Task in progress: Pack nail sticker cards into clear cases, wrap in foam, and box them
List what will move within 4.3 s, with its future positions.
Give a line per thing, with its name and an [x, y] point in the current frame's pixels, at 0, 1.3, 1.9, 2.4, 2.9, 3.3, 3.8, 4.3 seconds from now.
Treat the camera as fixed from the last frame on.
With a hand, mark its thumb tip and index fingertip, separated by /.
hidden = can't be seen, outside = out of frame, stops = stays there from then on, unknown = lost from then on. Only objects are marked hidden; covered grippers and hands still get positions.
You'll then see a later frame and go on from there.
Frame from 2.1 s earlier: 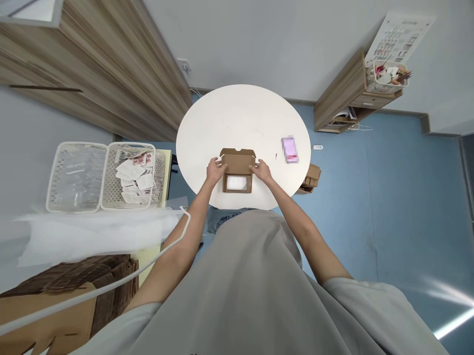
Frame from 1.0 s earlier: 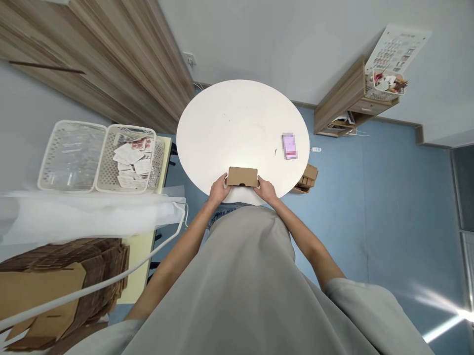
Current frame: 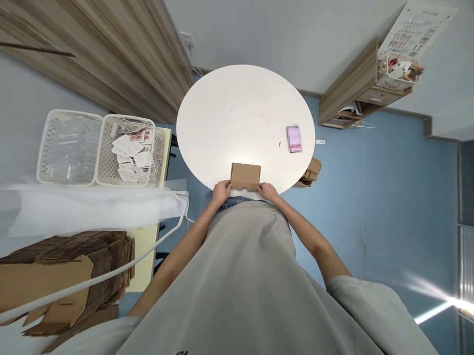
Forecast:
small brown cardboard box: [245, 177] [247, 170] [249, 170] [249, 167] [249, 168] [252, 181] [269, 198] [296, 226]
left hand: [231, 185]/[235, 182] [233, 179]/[232, 175] [235, 170]/[234, 169] [236, 169]/[234, 164] [235, 170]/[233, 166] [241, 185]/[235, 178] [257, 201]/[253, 193] [285, 226]/[280, 217]
right hand: [258, 188]/[258, 191] [261, 183]/[260, 184] [264, 172]/[261, 175] [262, 167]/[260, 162] [262, 168]/[260, 164] [262, 188]/[263, 183] [278, 204]/[279, 201] [304, 235]/[305, 231]

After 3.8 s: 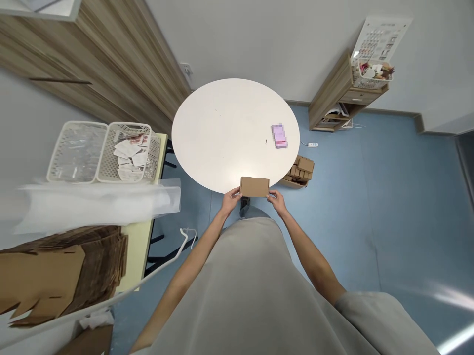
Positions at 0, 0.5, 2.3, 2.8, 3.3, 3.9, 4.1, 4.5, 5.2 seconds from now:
small brown cardboard box: [255, 187] [285, 215] [292, 154] [294, 154] [294, 154] hidden hidden hidden hidden
left hand: [245, 192]/[242, 187] [275, 217]/[271, 210] [287, 161]/[280, 157] [304, 168]/[300, 166] [308, 160]/[306, 160] [207, 180]/[211, 175] [176, 184]/[183, 178] [118, 173]/[133, 171] [74, 167]/[89, 164]
right hand: [266, 195]/[268, 194] [295, 225]/[298, 223] unknown

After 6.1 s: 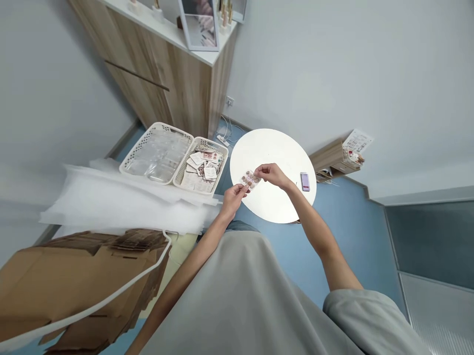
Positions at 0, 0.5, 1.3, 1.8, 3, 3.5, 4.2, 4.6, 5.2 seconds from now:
nail sticker card: [250, 179] [258, 176] [268, 166] [288, 165] [264, 163] [254, 161] [256, 172] [257, 172] [273, 175]
left hand: [249, 184]/[248, 189] [249, 173]/[255, 177] [259, 165]/[253, 164] [280, 164]/[284, 167] [256, 165]/[249, 162] [261, 169]/[254, 167] [255, 170]/[248, 172] [256, 172]/[249, 175] [269, 174]/[263, 174]
right hand: [254, 173]/[255, 177] [261, 168]/[260, 170] [277, 161]/[275, 164] [294, 160]/[291, 164] [270, 157]/[268, 161] [261, 156]/[261, 163] [260, 172]/[258, 179] [257, 177]/[259, 174] [275, 179]/[266, 178]

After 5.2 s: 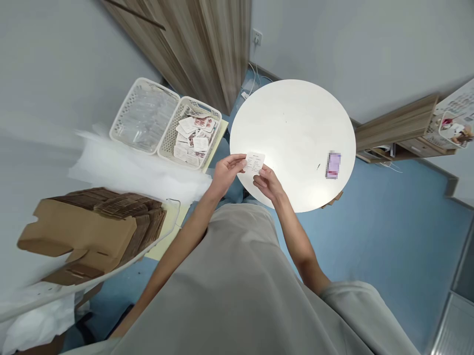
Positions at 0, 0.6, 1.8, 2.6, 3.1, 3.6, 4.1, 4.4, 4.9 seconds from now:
clear plastic case: hidden hidden [152, 141] [152, 146] [207, 153] [273, 175] [286, 177] [282, 179] [261, 178]
left hand: [248, 161]/[247, 157] [252, 161]/[249, 161] [139, 150]/[143, 148] [141, 153]/[143, 150] [215, 156]/[199, 141] [271, 169]/[271, 169] [292, 186]/[285, 165] [287, 186]/[282, 171] [258, 185]/[262, 171]
right hand: [257, 169]/[250, 164] [249, 168]/[251, 165] [148, 143]/[151, 133] [155, 141]/[159, 138] [215, 158]/[221, 158] [272, 186]/[278, 175] [286, 187]/[294, 181] [284, 189]/[290, 184] [274, 167]/[271, 170]

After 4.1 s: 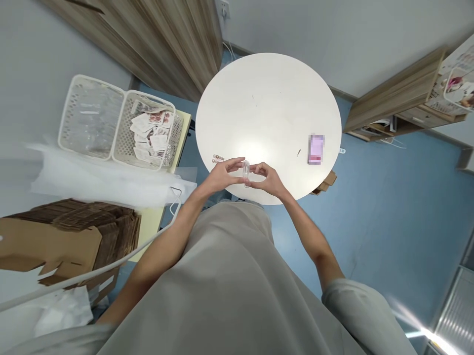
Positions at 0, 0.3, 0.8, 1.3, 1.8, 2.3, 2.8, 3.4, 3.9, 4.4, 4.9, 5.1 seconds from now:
nail sticker card: [218, 159] [218, 159] [218, 159] [218, 159] [218, 160] [233, 148] [222, 155] [224, 165] [226, 168] [225, 175] [230, 171] [232, 169]
clear plastic case: [246, 173] [242, 175] [218, 175] [188, 173] [169, 174] [193, 163] [220, 160] [226, 160] [227, 163] [227, 169] [230, 170] [232, 169]
left hand: [251, 182]/[248, 158] [245, 184]/[246, 165] [212, 185]/[221, 167] [183, 182]/[188, 162] [166, 180]/[168, 166] [186, 166]/[191, 154] [211, 163]/[213, 154] [215, 169]/[223, 151] [216, 172]/[224, 154] [218, 173]/[224, 158] [222, 161]/[227, 153] [227, 166]/[230, 151]
right hand: [244, 184]/[257, 175] [242, 186]/[255, 179] [229, 162]/[233, 166] [211, 149]/[219, 147] [215, 161]/[221, 155] [236, 148]/[241, 147] [227, 156]/[232, 154] [229, 165]/[231, 163] [238, 153]/[241, 154] [241, 144]/[240, 149] [231, 180]/[237, 173] [235, 180]/[242, 179]

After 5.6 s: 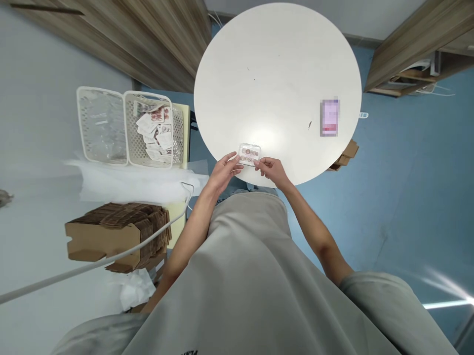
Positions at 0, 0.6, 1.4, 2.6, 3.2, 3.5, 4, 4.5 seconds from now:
nail sticker card: [250, 155] [230, 155] [226, 153] [226, 153] [226, 153] hidden hidden hidden
clear plastic case: [250, 155] [230, 155] [226, 153] [226, 153] [226, 153] hidden hidden hidden
white foam sheet: hidden hidden [160, 185] [146, 191] [130, 184] [186, 168] [252, 137] [258, 136]
left hand: [239, 156]/[238, 151] [226, 157]/[223, 155] [194, 178]/[198, 174] [144, 193]/[154, 188] [138, 186]/[144, 186] [181, 167]/[181, 164] [230, 144]/[229, 148] [237, 138]/[234, 141]
right hand: [253, 160]/[256, 169] [233, 158]/[239, 167] [217, 165]/[220, 167] [158, 196]/[164, 195] [136, 200]/[160, 179] [192, 174]/[207, 161] [263, 140]/[269, 134] [269, 143]/[271, 150]

